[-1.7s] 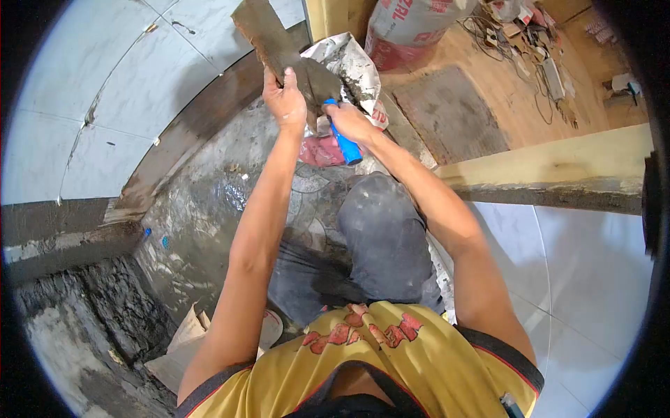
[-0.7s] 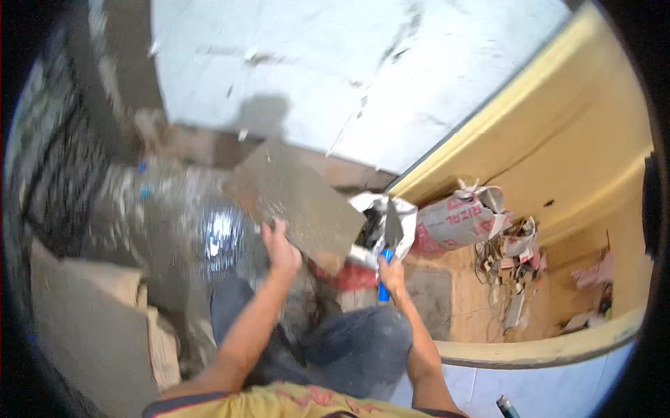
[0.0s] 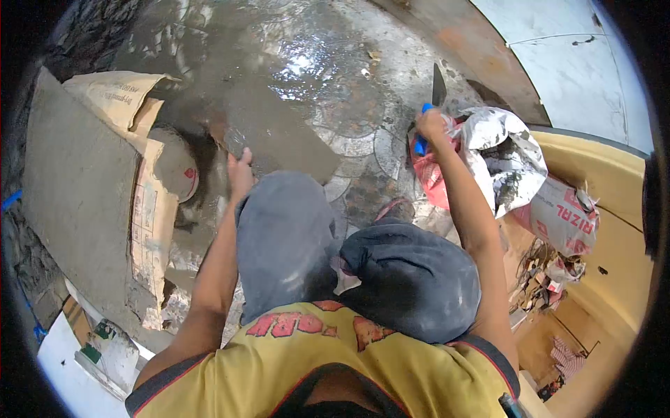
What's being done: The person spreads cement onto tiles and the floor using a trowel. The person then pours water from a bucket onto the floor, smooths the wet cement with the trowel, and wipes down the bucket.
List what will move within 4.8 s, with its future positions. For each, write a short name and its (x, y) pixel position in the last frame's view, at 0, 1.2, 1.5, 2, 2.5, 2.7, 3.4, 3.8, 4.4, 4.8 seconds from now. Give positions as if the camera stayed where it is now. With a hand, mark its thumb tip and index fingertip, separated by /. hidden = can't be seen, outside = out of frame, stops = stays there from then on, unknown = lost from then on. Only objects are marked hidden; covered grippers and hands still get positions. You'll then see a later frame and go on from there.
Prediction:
cement-coated rectangular board: (270, 133) (286, 121) (281, 115) (282, 111) (287, 106) (289, 106) (289, 106) (289, 106) (292, 108) (278, 111)
trowel with blue handle: (430, 104) (459, 125) (449, 116) (416, 87) (403, 91) (426, 83) (420, 71) (425, 72) (403, 58) (435, 55)
left hand: (249, 146)/(243, 138) (258, 127)/(249, 121) (255, 123)/(246, 115) (260, 122)/(254, 117) (268, 116)/(260, 115) (267, 111)/(261, 110) (267, 111)/(260, 107) (266, 110)/(258, 107) (269, 113)/(261, 107) (259, 118)/(253, 110)
right hand: (413, 117)/(419, 121) (449, 113)/(443, 117) (444, 107)/(446, 112) (399, 94)/(401, 99) (393, 100)/(401, 103) (413, 89)/(423, 91) (410, 63)/(406, 70) (415, 63)/(411, 68) (400, 54)/(394, 60) (428, 63)/(437, 58)

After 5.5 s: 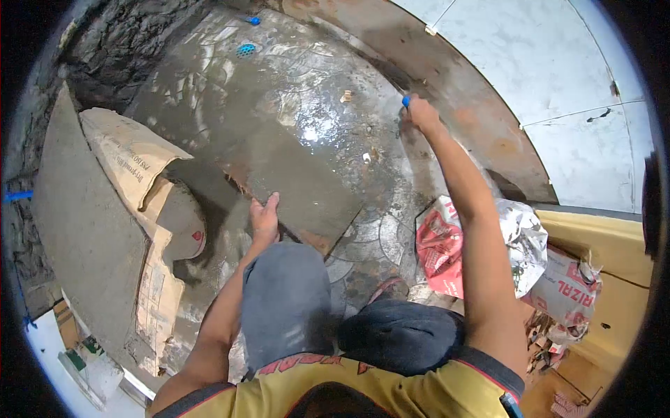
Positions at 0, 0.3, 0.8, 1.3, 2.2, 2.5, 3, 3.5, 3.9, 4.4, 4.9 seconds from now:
cement-coated rectangular board: (293, 186) (290, 180) (288, 186) (304, 193) (303, 190) (300, 189) (304, 195) (302, 197) (297, 194) (285, 204) (265, 215)
trowel with blue handle: (405, 98) (385, 129) (350, 78) (436, 158) (394, 152) (359, 164) (412, 189) (363, 209) (363, 194) (337, 193) (277, 156)
left hand: (275, 195)/(269, 189) (272, 193)/(268, 187) (268, 196)/(261, 185) (284, 197)/(283, 194) (289, 194)/(285, 188) (288, 195)/(284, 189) (288, 201)/(283, 198) (292, 205)/(287, 196) (290, 206)/(285, 199) (272, 226)/(267, 220) (251, 235)/(250, 232)
right hand: (406, 112)/(412, 106) (395, 139)/(397, 127) (362, 89)/(357, 82) (428, 166)/(437, 156) (391, 160)/(400, 159) (355, 176)/(367, 169) (404, 195)/(414, 194) (360, 223)/(372, 211) (363, 206)/(374, 196) (338, 207)/(347, 194) (291, 164)/(292, 156)

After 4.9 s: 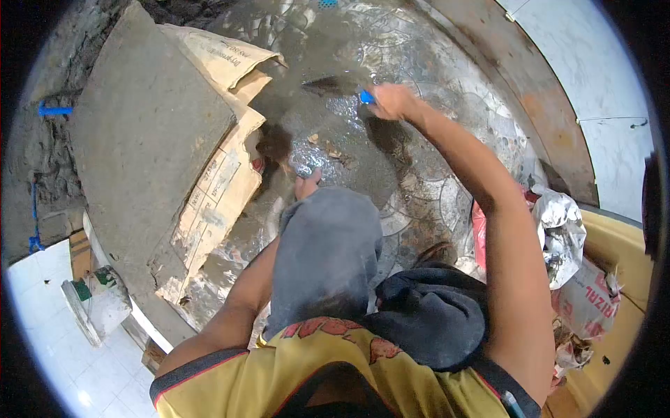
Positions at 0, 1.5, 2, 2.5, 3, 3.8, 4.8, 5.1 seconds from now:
cement-coated rectangular board: (335, 152) (612, 244) (611, 251) (626, 244) (623, 258) (610, 237) (458, 123) (459, 148)
trowel with blue handle: (360, 95) (563, 298) (571, 280) (584, 284) (618, 301) hidden (573, 289) (572, 288)
open white and red sack: (544, 235) (544, 235) (544, 235) (544, 235) (544, 235) (528, 240) (523, 230) (526, 228)
left hand: (317, 168)/(315, 167) (600, 247)/(604, 239) (607, 250)/(611, 247) (616, 249)/(620, 243) (606, 260)/(612, 253) (591, 237)/(600, 225) (439, 115)/(429, 104) (446, 137)/(435, 126)
right hand: (373, 104)/(375, 98) (567, 295)/(557, 287) (579, 283)/(564, 273) (591, 287)/(577, 275) (623, 305)/(612, 295) (529, 311)/(529, 309) (566, 281)/(563, 291) (566, 288)/(564, 294)

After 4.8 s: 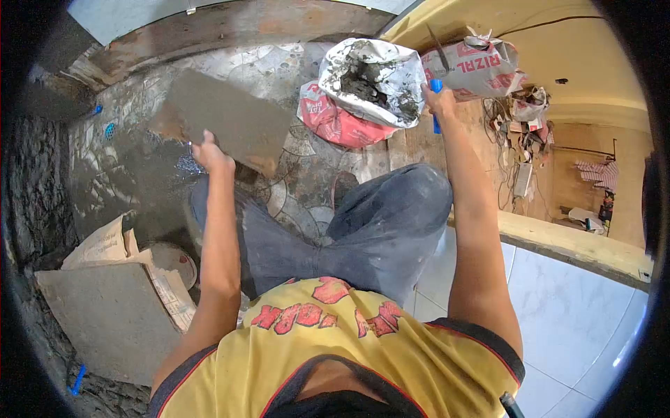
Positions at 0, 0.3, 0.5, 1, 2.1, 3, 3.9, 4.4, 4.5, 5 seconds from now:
cement-coated rectangular board: (224, 118) (247, 121) (260, 123) (256, 118) (188, 127) (206, 126) (208, 120) (215, 117) (213, 117) (217, 111)
trowel with blue handle: (435, 84) (436, 82) (473, 72) (520, 114) (360, 94) (351, 82) (353, 113) (368, 138) (363, 138) (363, 127)
open white and red sack: (362, 92) (363, 89) (381, 80) (452, 110) (450, 125) stops
left hand: (208, 132)/(201, 131) (231, 129)/(222, 129) (242, 128)/(233, 131) (238, 127)/(229, 128) (167, 136)/(162, 135) (186, 130)/(178, 132) (187, 124)/(188, 125) (190, 122)/(191, 120) (190, 122)/(193, 120) (195, 118)/(197, 114)
right hand: (420, 86)/(431, 93) (429, 89)/(436, 92) (465, 78)/(471, 80) (514, 120)/(520, 124) (350, 100)/(358, 103) (343, 90)/(351, 90) (346, 119)/(358, 119) (359, 145)/(369, 145) (357, 146)/(369, 147) (353, 134)/(361, 132)

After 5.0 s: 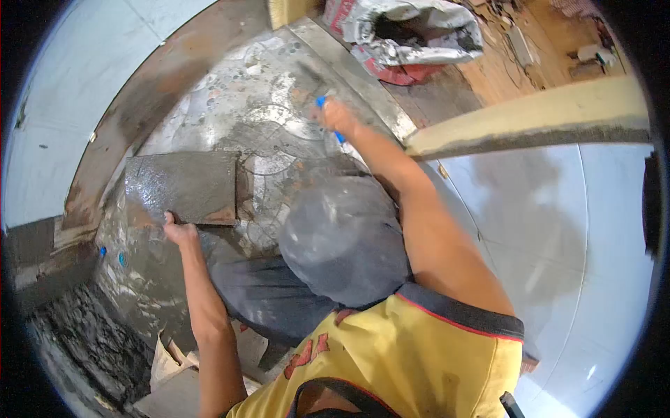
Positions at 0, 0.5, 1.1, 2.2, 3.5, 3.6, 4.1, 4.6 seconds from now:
trowel with blue handle: (320, 100) (364, 174) (353, 160) (346, 114) (340, 102) (333, 108) (341, 120) (346, 128)
right hand: (314, 115)/(323, 105) (354, 176)/(349, 182) (338, 147)/(333, 156) (329, 114)/(329, 126) (333, 112)/(347, 109) (326, 118)/(339, 116) (335, 129)/(349, 125) (338, 137)/(350, 141)

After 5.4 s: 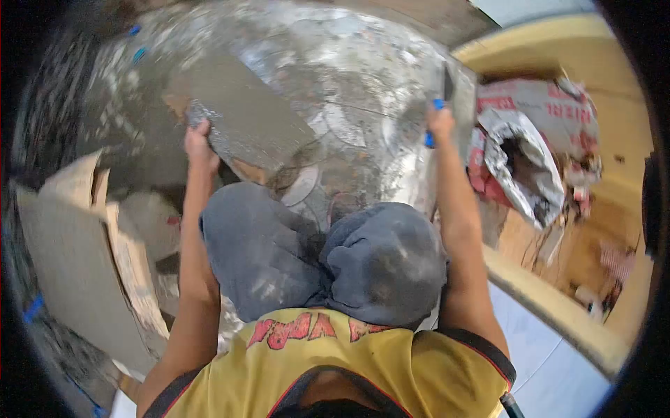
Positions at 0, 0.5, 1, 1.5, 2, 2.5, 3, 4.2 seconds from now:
cement-coated rectangular board: (239, 117) (255, 146) (257, 151) (269, 152) (274, 147) (271, 150) (280, 153) (281, 154)
trowel with blue handle: (440, 102) (419, 71) (375, 57) (403, 73) (381, 89) (330, 144) (366, 132) (422, 130)
left hand: (207, 119)/(207, 109) (232, 158)/(226, 151) (242, 165)/(242, 165) (255, 164)/(255, 171) (261, 161)/(262, 163) (258, 162)/(257, 163) stops
right hand: (428, 105)/(433, 115) (409, 78)/(418, 82) (370, 68)/(381, 62) (390, 89)/(402, 84) (374, 103)/(386, 97) (334, 162)/(346, 152) (360, 145)/(372, 143) (400, 138)/(411, 139)

